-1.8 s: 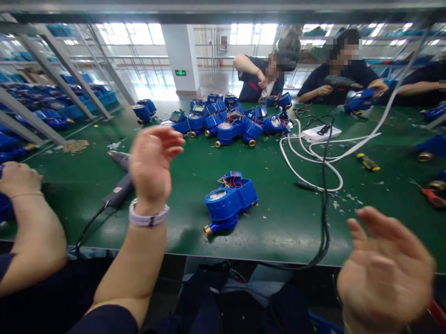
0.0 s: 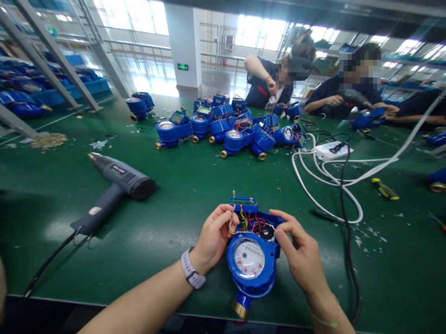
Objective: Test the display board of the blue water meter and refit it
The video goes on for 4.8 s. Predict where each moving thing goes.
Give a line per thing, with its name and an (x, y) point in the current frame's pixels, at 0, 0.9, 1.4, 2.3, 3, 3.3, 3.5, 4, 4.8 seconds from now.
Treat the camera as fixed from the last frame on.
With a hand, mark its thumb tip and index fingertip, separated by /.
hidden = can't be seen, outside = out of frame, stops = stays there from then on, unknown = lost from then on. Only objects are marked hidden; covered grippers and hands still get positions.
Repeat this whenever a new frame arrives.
LCD display board in blue holder: (244, 203) (265, 210) (266, 214) (259, 215) stops
left hand: (234, 211)/(230, 209) (244, 221)/(243, 214) (249, 225)/(243, 230) (245, 224)/(242, 227) (237, 212)/(242, 226) (241, 220)/(238, 224) (244, 220)/(237, 224) (237, 221)/(233, 229) (234, 221)/(236, 225)
right hand: (276, 227)/(275, 236) (259, 222)/(265, 199) (259, 225)/(268, 203) (254, 224)/(262, 201) stops

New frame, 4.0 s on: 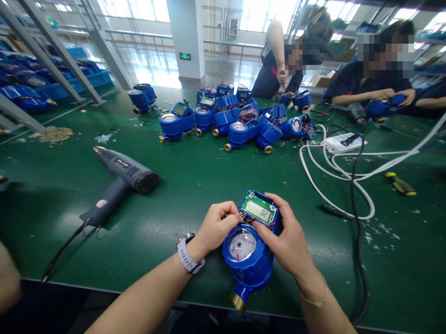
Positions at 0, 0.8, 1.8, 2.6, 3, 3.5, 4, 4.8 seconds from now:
LCD display board in blue holder: (259, 210) (262, 210) (263, 209) (274, 208) (273, 207) (251, 198) stops
left hand: (241, 216)/(238, 224) (238, 216)/(241, 220) (227, 212)/(234, 215) (241, 211)/(233, 219) (250, 221)/(244, 214) (248, 214)/(247, 217) (249, 215)/(237, 217) (243, 215)/(235, 217)
right hand: (257, 219)/(263, 195) (259, 219)/(267, 196) (260, 220)/(267, 196) (268, 217)/(278, 199) (267, 217)/(276, 197) (251, 205)/(253, 185) (254, 205)/(256, 187) (255, 207)/(258, 189)

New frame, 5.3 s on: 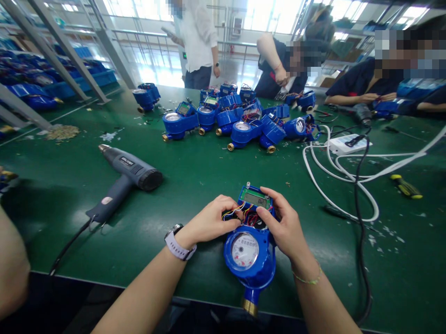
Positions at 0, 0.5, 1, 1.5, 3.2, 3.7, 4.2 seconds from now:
blue water meter: (252, 247) (252, 247) (253, 249) (249, 248) hidden (253, 207) (255, 207)
LCD display board in blue holder: (255, 199) (257, 197) (250, 196) (247, 195) (214, 208) stops
left hand: (242, 222)/(242, 222) (249, 220)/(245, 225) (250, 218)/(246, 223) (248, 215)/(244, 222) (236, 211)/(238, 214) (185, 225)/(190, 215) (140, 197)/(130, 190)
right hand: (257, 206)/(260, 189) (262, 205)/(263, 187) (250, 216)/(245, 216) (250, 209)/(246, 216) unknown

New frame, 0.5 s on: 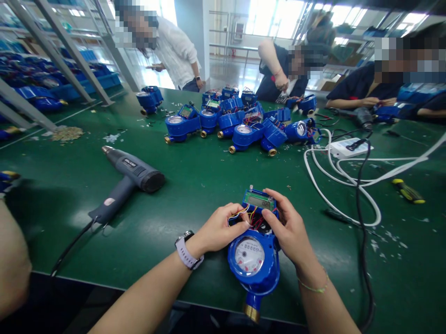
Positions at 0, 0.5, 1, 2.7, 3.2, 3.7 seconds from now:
blue water meter: (254, 250) (255, 253) (251, 252) hidden (255, 210) (257, 210)
LCD display board in blue holder: (259, 200) (251, 199) (248, 198) (216, 211) stops
left hand: (250, 223)/(247, 228) (252, 221)/(248, 226) (250, 218)/(245, 225) (238, 214)/(240, 217) (186, 228)/(192, 217) (142, 199)/(132, 192)
right hand: (264, 208)/(265, 191) (252, 219)/(246, 219) (251, 213)/(248, 219) unknown

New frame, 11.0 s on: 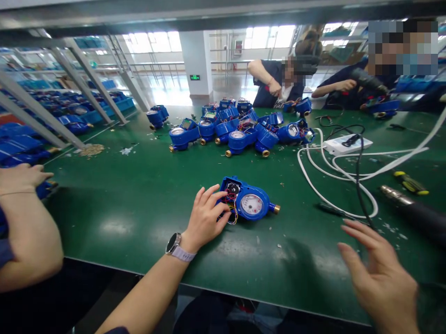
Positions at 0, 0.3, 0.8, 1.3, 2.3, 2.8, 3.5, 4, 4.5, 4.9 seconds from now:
LCD display board in blue holder: hidden hidden hidden hidden hidden (220, 218) (226, 227) (225, 227) (222, 223) (223, 223)
left hand: (228, 211)/(228, 211) (224, 212)/(226, 214) (219, 217)/(218, 220) (221, 213)/(224, 213) (219, 206)/(219, 209) (217, 208)/(220, 209) (229, 224)/(231, 224) (229, 221)/(231, 224) (219, 206)/(222, 209) (221, 208)/(223, 204)
right hand: (321, 242)/(320, 226) (236, 217)/(229, 210) (230, 209)/(227, 212) (229, 210)/(226, 215) (230, 233)/(232, 224) (224, 218)/(227, 225) (238, 221)/(239, 225) (234, 223)/(234, 222) (236, 222)/(236, 230) (243, 222)/(235, 224)

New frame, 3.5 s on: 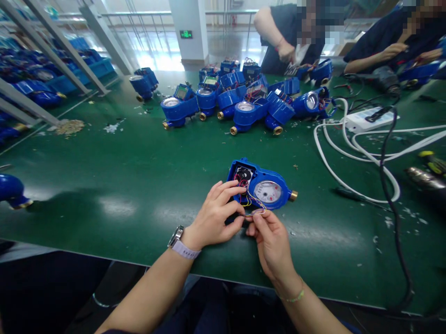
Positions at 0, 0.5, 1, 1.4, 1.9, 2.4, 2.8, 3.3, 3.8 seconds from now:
blue water meter: (259, 186) (259, 186) (259, 186) (259, 186) (259, 186) (259, 186) (259, 186) (259, 186) (250, 193)
LCD display board in blue holder: (238, 218) (237, 219) (234, 214) (234, 214) (241, 220) (252, 235) (255, 240) (240, 230) (234, 203)
left hand: (241, 215)/(243, 215) (243, 212)/(244, 215) (231, 196)/(233, 199) (232, 197)/(234, 192) (232, 198)/(235, 195) (242, 219)/(248, 215) (245, 242)/(246, 222) (240, 235)/(229, 203) (231, 204)/(234, 201)
right hand: (254, 212)/(253, 215) (250, 216)/(247, 213) (251, 214)/(249, 220) (260, 214)/(248, 214) (259, 214)/(247, 215) (271, 230)/(260, 226) (271, 239)/(266, 229) (264, 236)/(257, 220) (243, 199)/(249, 196)

